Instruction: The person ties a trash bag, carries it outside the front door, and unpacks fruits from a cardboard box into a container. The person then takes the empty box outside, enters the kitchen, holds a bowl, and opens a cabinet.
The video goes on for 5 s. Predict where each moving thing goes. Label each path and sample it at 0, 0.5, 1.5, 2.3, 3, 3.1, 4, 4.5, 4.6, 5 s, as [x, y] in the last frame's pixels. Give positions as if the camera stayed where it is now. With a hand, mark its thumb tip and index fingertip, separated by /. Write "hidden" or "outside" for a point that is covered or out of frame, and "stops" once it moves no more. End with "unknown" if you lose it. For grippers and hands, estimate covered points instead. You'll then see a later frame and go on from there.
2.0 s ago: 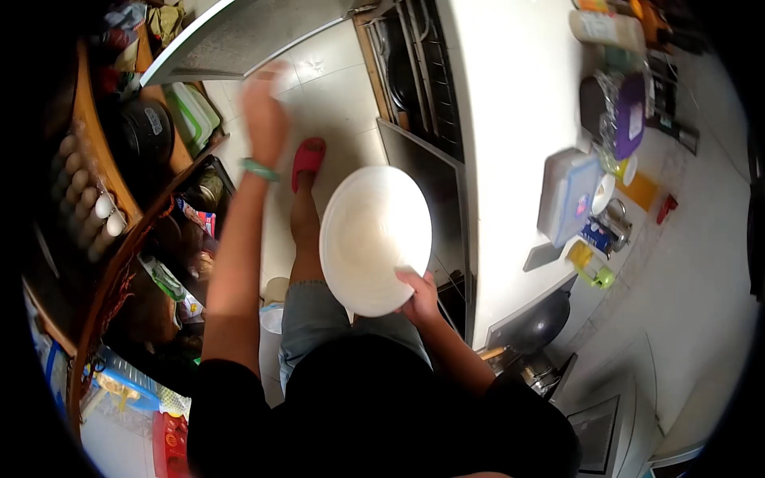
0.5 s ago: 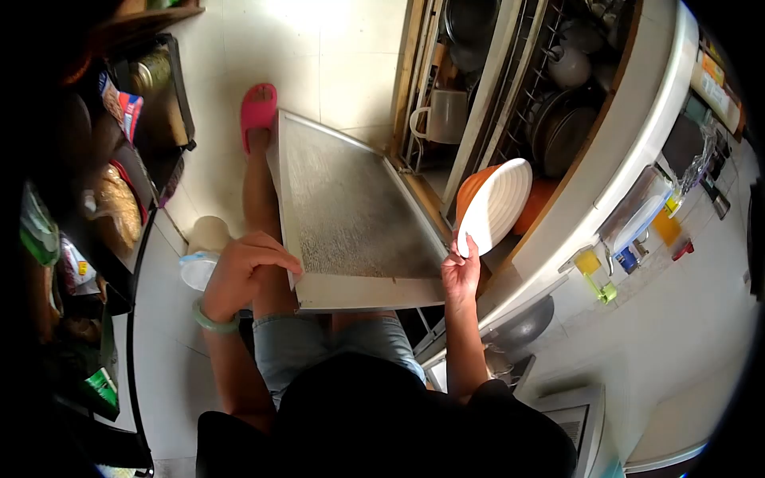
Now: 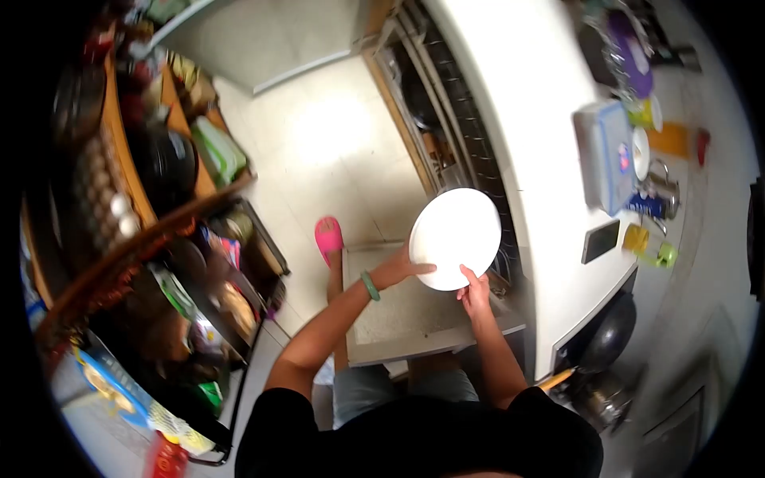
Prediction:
white and orange plastic bowl: [455, 238] [450, 242] [487, 248] hidden hidden hidden hidden hidden hidden hidden
gray metal-framed cabinet door: [412, 313] [412, 313] [412, 313] [441, 309] [417, 278] [420, 268] [462, 211] [458, 219] stops
gray metal-framed cabinet door: [269, 36] [269, 36] [269, 36] [269, 36] [269, 36] [269, 36] [269, 36] [269, 5] [272, 17] [338, 32]
left hand: [432, 272]/[430, 235] [425, 264]/[424, 244] [491, 248]/[482, 233] [526, 238]/[525, 233] [391, 228]/[396, 214] [353, 209]/[354, 190] [258, 28]/outside [216, 12]/[214, 0] [217, 18]/[220, 18] [314, 79]/[310, 81]
right hand: [464, 265]/[462, 267] [533, 239]/[529, 235] [532, 223]/[531, 220] [483, 350]/[483, 338] [469, 324]/[462, 313] [472, 313]/[459, 306] [484, 275]/[479, 270] [472, 277]/[464, 271] [460, 281]/[453, 273] [443, 273]/[436, 272]

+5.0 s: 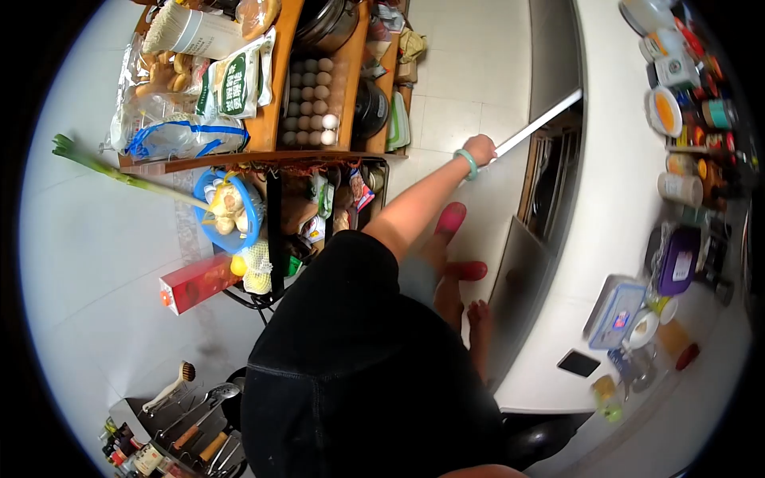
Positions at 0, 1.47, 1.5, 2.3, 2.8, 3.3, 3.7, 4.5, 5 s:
gray metal-framed cabinet door: [524, 134] [584, 215] [584, 215] hidden hidden hidden hidden hidden hidden
clear food container with blue-rimmed lid: [616, 313] [616, 313] [616, 313] [615, 311] [611, 301] [595, 275] [598, 270] stops
left hand: [495, 155]/[491, 153] [586, 235]/[598, 214] [595, 255]/[611, 240] [596, 300]/[596, 283] [617, 287]/[614, 283] [606, 268]/[603, 263] [608, 257]/[608, 242] [585, 260]/[577, 252] [600, 240]/[596, 231]
right hand: [481, 304]/[478, 301] [549, 360]/[554, 355] [559, 361]/[568, 359] [623, 334]/[629, 336] [605, 326]/[601, 318] [590, 304]/[589, 297] [593, 298]/[585, 297] [632, 278]/[626, 278] [618, 292]/[613, 292]

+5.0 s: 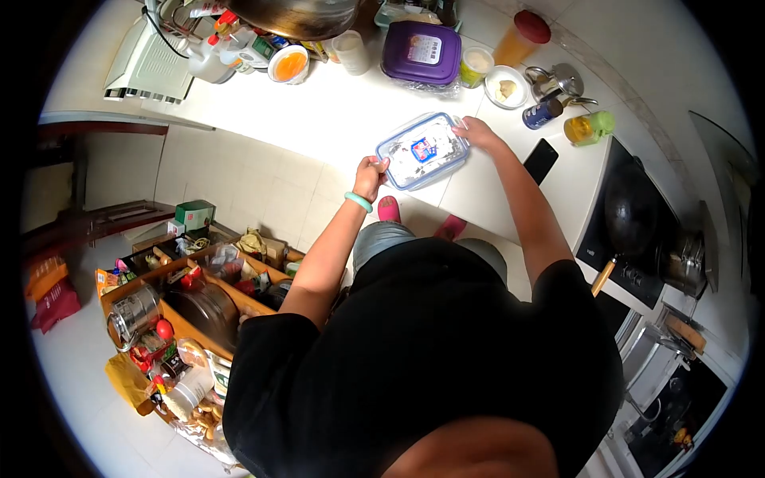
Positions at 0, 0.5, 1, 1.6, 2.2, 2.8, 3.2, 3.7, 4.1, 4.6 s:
clear food container with blue-rimmed lid: [423, 151] [423, 146] [423, 146] [425, 149] [422, 149] [427, 148] [428, 146] [426, 142] [415, 108] [410, 106]
left hand: [387, 159]/[381, 159] [390, 158]/[380, 158] [391, 159]/[377, 138] [409, 162]/[418, 137] [432, 172]/[429, 142] [436, 178]/[424, 120] [436, 184]/[431, 119] [426, 175]/[440, 116] [410, 138]/[419, 102] [409, 177]/[415, 154]
right hand: [451, 128]/[457, 129] [451, 123]/[464, 120] [451, 123]/[464, 120] [454, 133]/[465, 120] [444, 141]/[457, 129] [463, 159]/[484, 138] [477, 193]/[488, 178] [482, 197]/[489, 184] [487, 206]/[490, 198] [524, 205]/[528, 213]

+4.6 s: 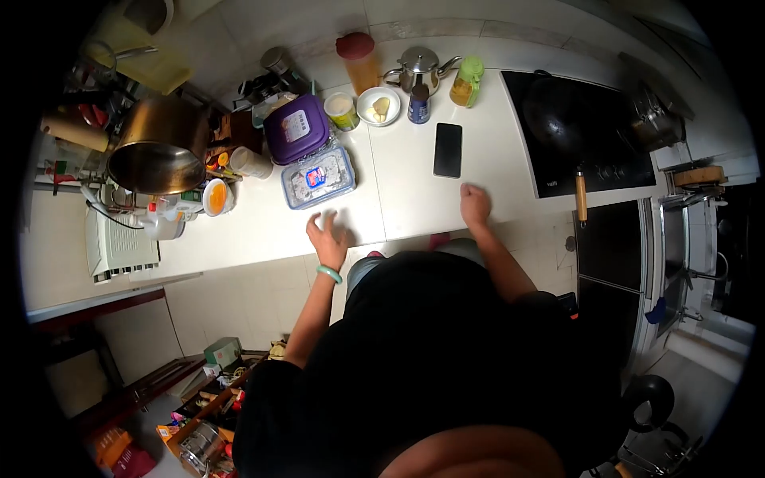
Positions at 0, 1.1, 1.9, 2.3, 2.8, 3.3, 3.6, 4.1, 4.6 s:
black smartphone: [448, 149] [327, 257] [209, 327] [200, 352] [146, 339] [122, 318] [120, 319] [119, 296] [124, 304]
gas valve knob: hidden hidden [84, 189] [84, 189] [85, 182] [75, 207] stops
left hand: [342, 233]/[332, 213] [304, 286]/[316, 268] [204, 322]/[209, 320] [191, 354]/[199, 352] [144, 335]/[146, 336] [125, 321]/[123, 319] [122, 322]/[119, 311] [121, 300]/[116, 285] [124, 306]/[118, 293]
right hand: [456, 190]/[465, 194] [348, 269]/[340, 244] [163, 270]/[173, 274] [95, 280]/[98, 280] [86, 189]/[88, 185] [77, 225]/[80, 224] [66, 287]/[68, 278] [75, 329]/[77, 321] [84, 325]/[87, 321]

